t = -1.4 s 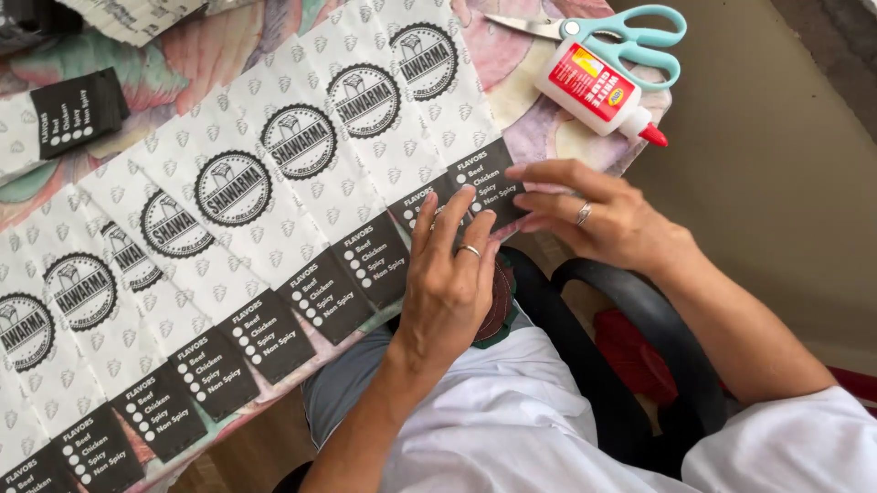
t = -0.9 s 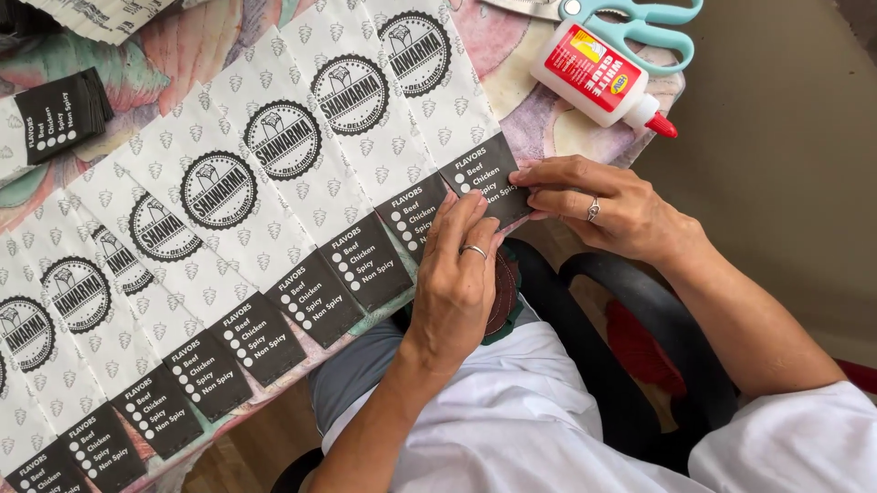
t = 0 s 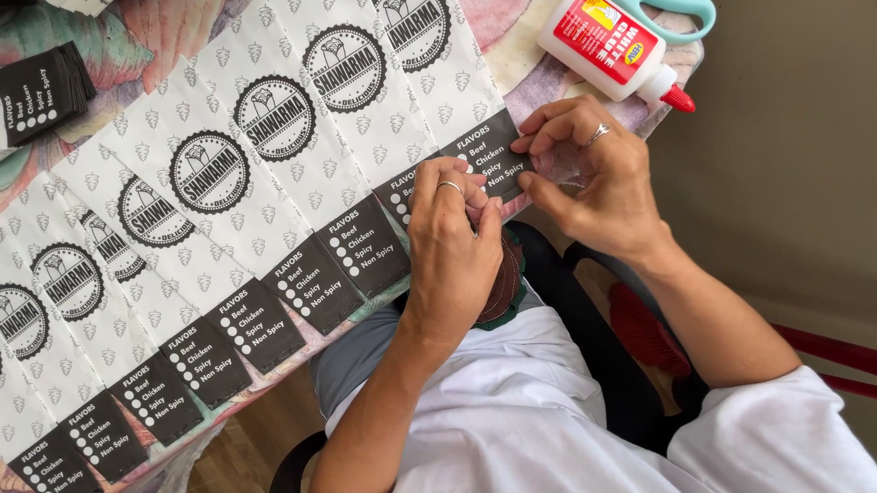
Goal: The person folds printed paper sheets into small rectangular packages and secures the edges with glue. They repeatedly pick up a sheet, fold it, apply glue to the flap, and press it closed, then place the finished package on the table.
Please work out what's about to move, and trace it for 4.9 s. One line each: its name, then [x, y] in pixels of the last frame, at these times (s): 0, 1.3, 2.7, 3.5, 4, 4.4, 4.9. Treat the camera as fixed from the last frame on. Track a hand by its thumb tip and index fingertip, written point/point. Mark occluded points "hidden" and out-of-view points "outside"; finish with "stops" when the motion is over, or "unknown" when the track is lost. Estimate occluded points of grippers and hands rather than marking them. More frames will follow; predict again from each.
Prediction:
printed shawarma paper sleeve: [364, 104] [364, 104] [365, 114] [372, 118] [374, 117] [398, 90] [402, 83]
printed shawarma paper sleeve: [297, 151] [297, 151] [297, 151] [297, 151] [297, 151] [283, 168] [304, 160]
left hand: [491, 201]/[479, 217] [457, 241]/[461, 223] [443, 246]/[415, 257] [433, 248]/[421, 237] [435, 242]/[435, 239] [397, 291]/[395, 276] [394, 301]/[392, 289]
right hand: [509, 178]/[532, 158] [518, 179]/[487, 169] [442, 226]/[454, 214] [447, 233]/[456, 212] [465, 214]/[454, 213] [468, 212]/[453, 208] [417, 280]/[409, 274]

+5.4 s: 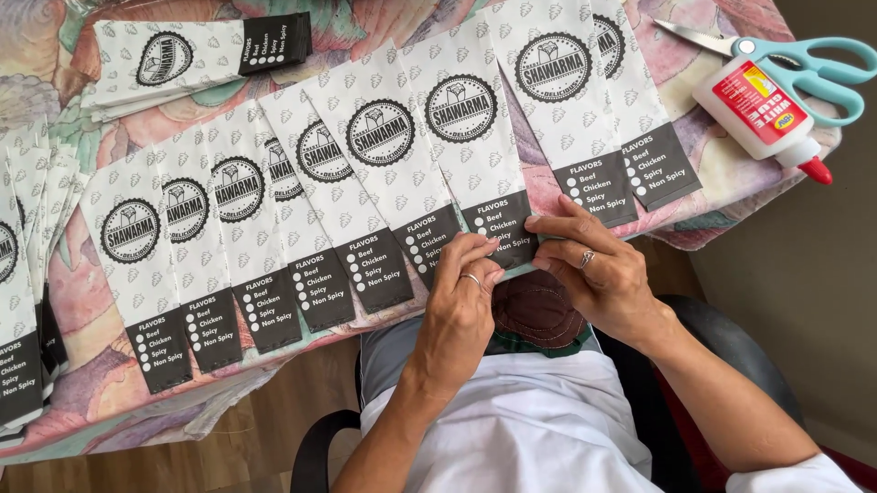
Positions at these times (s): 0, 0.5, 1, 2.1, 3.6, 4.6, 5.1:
printed shawarma paper sleeve: [395, 163] [395, 163] [395, 163] [395, 163] [403, 164] [395, 167] [439, 137]
printed shawarma paper sleeve: [337, 183] [337, 183] [337, 183] [337, 183] [337, 183] [337, 183] [379, 167]
left hand: [501, 271]/[497, 277] [499, 261]/[492, 271] [496, 262]/[486, 249] [456, 292]/[453, 280] [426, 285]/[420, 282] [417, 294]/[415, 282] [422, 299]/[411, 271]
right hand: [532, 257]/[535, 259] [525, 252]/[539, 251] [518, 245]/[524, 234] [521, 249]/[500, 236] [463, 262]/[466, 260] [456, 274]/[434, 262] [439, 294]/[421, 281]

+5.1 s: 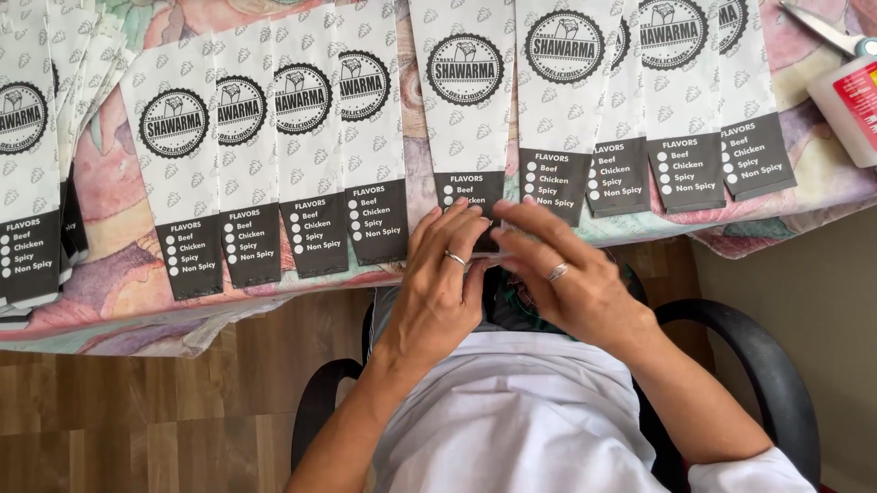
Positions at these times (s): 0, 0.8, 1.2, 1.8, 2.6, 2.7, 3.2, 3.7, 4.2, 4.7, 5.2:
printed shawarma paper sleeve: [467, 105] [450, 114] [450, 113] [448, 116] [490, 91] stops
printed shawarma paper sleeve: [367, 120] [367, 120] [367, 120] [367, 120] [378, 120] [378, 125] [381, 123] [377, 124] [369, 132] [332, 140] [332, 140]
printed shawarma paper sleeve: [306, 134] [306, 134] [306, 134] [306, 134] [306, 134] [306, 134] [306, 134] [306, 134] [306, 134] [306, 134] [340, 133]
left hand: [485, 254]/[488, 220] [462, 245]/[454, 255] [456, 246]/[443, 244] [454, 238]/[450, 228] [432, 262]/[420, 234] [424, 264]/[419, 245] [414, 255]/[411, 260] [408, 247]/[391, 250] [406, 240]/[393, 230] [305, 282]/[287, 260] [334, 277]/[333, 268]
right hand: [509, 249]/[498, 231] [494, 240]/[501, 248] [478, 235]/[489, 224] [487, 238]/[489, 225] [449, 251]/[441, 240] [448, 252]/[443, 243] [447, 244]/[454, 252] [441, 242]/[447, 235] [445, 241]/[443, 230] [406, 258]/[376, 245] [381, 277]/[378, 267]

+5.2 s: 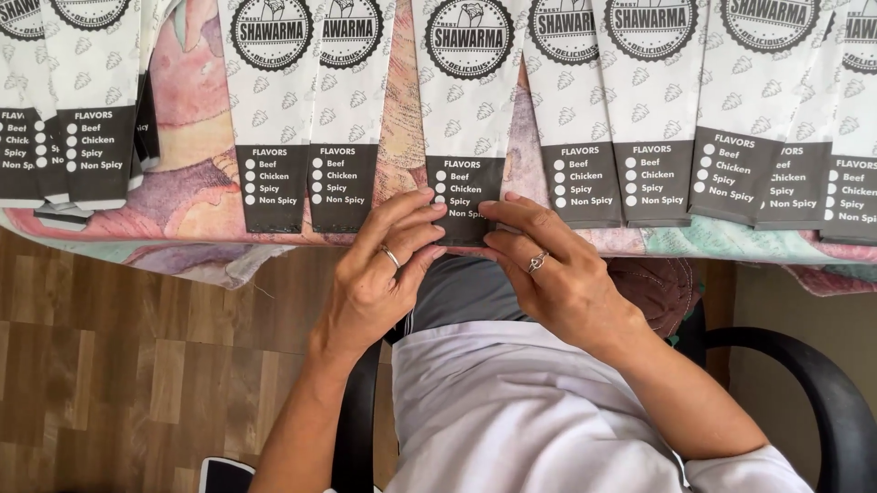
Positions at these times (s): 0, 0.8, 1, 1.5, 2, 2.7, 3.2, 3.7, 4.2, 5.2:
printed shawarma paper sleeve: [467, 77] [465, 72] [464, 76] [466, 77] [473, 75] [562, 71] stops
printed shawarma paper sleeve: [348, 71] [348, 71] [348, 71] [348, 71] [348, 70] [439, 71] [439, 75] [439, 75] [437, 73] [499, 69]
printed shawarma paper sleeve: [271, 71] [271, 71] [271, 71] [271, 71] [271, 71] [271, 71] [271, 71] [271, 71] [271, 71] [361, 67]
left hand: [437, 241]/[440, 230] [452, 213]/[425, 206] [440, 214]/[426, 208] [437, 212]/[429, 194] [398, 193]/[373, 157] [409, 238]/[411, 217] [405, 234]/[410, 231] [418, 222]/[394, 223] [408, 212]/[387, 206] [421, 206]/[388, 169]
right hand: [492, 251]/[490, 239] [493, 228]/[489, 214] [486, 227]/[486, 215] [494, 226]/[488, 214] [498, 230]/[492, 215] [449, 249]/[450, 227] [466, 235]/[459, 236] [458, 224]/[468, 231] [445, 225]/[467, 212] [497, 230]/[482, 210]

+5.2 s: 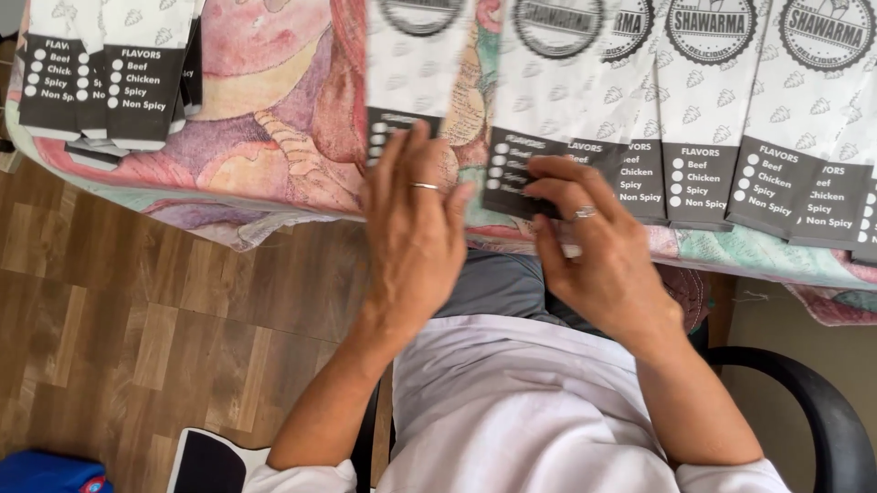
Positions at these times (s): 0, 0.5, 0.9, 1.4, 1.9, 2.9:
printed shawarma paper sleeve: [550, 58] [573, 55] stops
printed shawarma paper sleeve: [415, 38] [441, 39] [447, 54] [444, 59] [448, 48] [525, 51]
left hand: [465, 181]/[436, 140] [399, 207]/[403, 172] [407, 211]/[406, 208] [408, 189]/[393, 196] [399, 182]/[374, 170] [411, 154]/[402, 130]
right hand: [539, 212]/[528, 190] [436, 222]/[434, 194] [449, 222]/[451, 215] [453, 202]/[463, 210] [441, 201]/[454, 185] [509, 206]/[511, 190]

